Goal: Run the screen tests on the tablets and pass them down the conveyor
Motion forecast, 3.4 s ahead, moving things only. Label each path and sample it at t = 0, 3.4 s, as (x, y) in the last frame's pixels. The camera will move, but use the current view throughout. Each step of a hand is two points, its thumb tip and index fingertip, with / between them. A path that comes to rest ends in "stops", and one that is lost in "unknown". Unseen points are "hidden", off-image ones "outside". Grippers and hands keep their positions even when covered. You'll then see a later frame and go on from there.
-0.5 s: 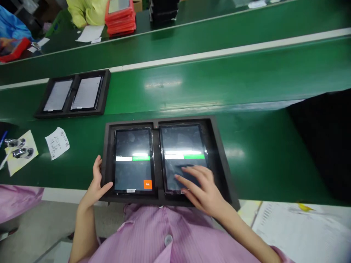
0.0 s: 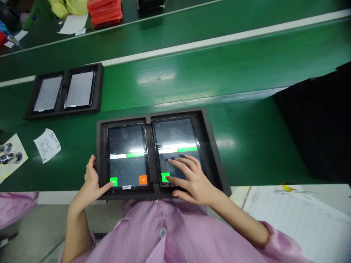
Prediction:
black foam tray with two tablets: (65, 91) (96, 89)
left hand: (110, 179)/(91, 156) (108, 114)/(104, 108)

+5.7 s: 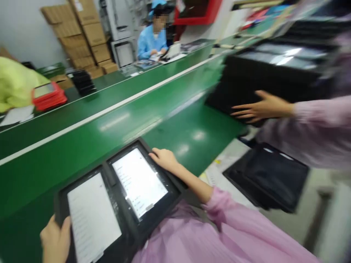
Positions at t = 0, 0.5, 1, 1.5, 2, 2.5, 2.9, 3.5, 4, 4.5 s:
left hand: (68, 214)/(58, 210) (76, 223)/(53, 219) (71, 224)/(52, 218) (68, 225)/(53, 218) (69, 223)/(54, 215) (76, 238)/(53, 228) (78, 236)/(55, 225) (78, 242)/(82, 227) (73, 258)/(82, 238) (80, 244)/(82, 228)
right hand: (149, 153)/(152, 155) (139, 201)/(132, 191) (142, 198)/(131, 188) (138, 166)/(132, 158) (122, 172)/(116, 156) (145, 194)/(134, 184) (145, 181)/(139, 184) (141, 186)/(134, 178) (143, 183)/(135, 174) (146, 174)/(139, 166)

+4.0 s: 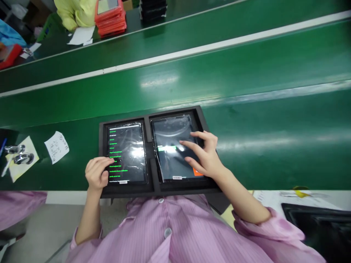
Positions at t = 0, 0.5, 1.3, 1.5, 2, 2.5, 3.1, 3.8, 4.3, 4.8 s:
black foam tray with two tablets: (151, 151) (151, 151) (151, 151) (151, 151) (151, 151) (151, 153) (150, 154) (145, 159) (146, 157) (151, 156)
left hand: (108, 170)/(115, 162) (113, 165)/(116, 156) (117, 147)/(117, 136) (141, 137)/(138, 128) (142, 143)/(135, 135) (131, 138)/(127, 132) (126, 125)/(128, 124) (130, 131)/(122, 129) (126, 146)/(128, 124) (126, 124)/(128, 124)
right hand: (183, 156)/(177, 143) (192, 150)/(188, 139) (188, 134)/(183, 127) (178, 122)/(176, 115) (180, 126)/(178, 128) (189, 117)/(181, 121) (188, 114)/(187, 116) (173, 123)/(184, 119) (181, 139)/(181, 114) (190, 114)/(186, 114)

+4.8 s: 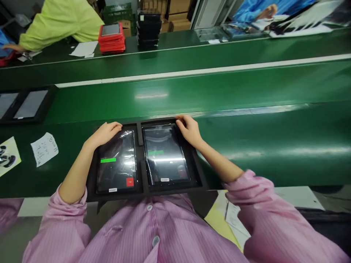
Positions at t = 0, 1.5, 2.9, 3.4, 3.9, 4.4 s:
left hand: (121, 127)/(122, 128) (123, 156)/(125, 147) (128, 141)/(134, 139) (100, 145)/(108, 132) (134, 142)/(135, 137) (130, 144)/(133, 131)
right hand: (176, 122)/(173, 122) (184, 148)/(180, 144) (186, 144)/(179, 134) (157, 179)/(151, 166) (187, 139)/(180, 131) (185, 141)/(179, 130)

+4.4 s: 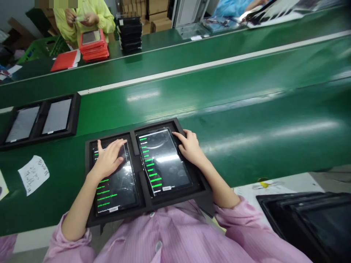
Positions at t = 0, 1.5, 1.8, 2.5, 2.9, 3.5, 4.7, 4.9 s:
black foam tray with two tablets: (41, 121) (41, 121) (44, 119) (129, 159) (137, 168) (143, 167) (139, 165) (138, 165)
right hand: (181, 144)/(173, 132) (233, 132)/(233, 122) (189, 151)/(184, 142) (178, 156)/(180, 143) (188, 152)/(189, 137) (188, 185)/(176, 169) unknown

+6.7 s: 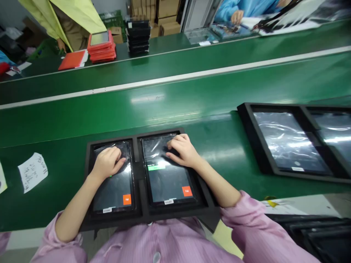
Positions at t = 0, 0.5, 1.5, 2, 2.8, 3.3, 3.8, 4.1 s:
left hand: (126, 157)/(120, 159) (118, 155)/(121, 152) (121, 145)/(128, 142) (120, 136)/(125, 142) (119, 144)/(127, 142) (121, 148)/(129, 144) (123, 142)/(129, 143) (129, 161)/(130, 142)
right hand: (165, 153)/(168, 151) (180, 138)/(171, 141) (179, 140)/(168, 140) (175, 135)/(174, 136) (160, 139)/(170, 136) (166, 160)/(173, 131) (176, 147)/(179, 132) (179, 171)/(174, 161)

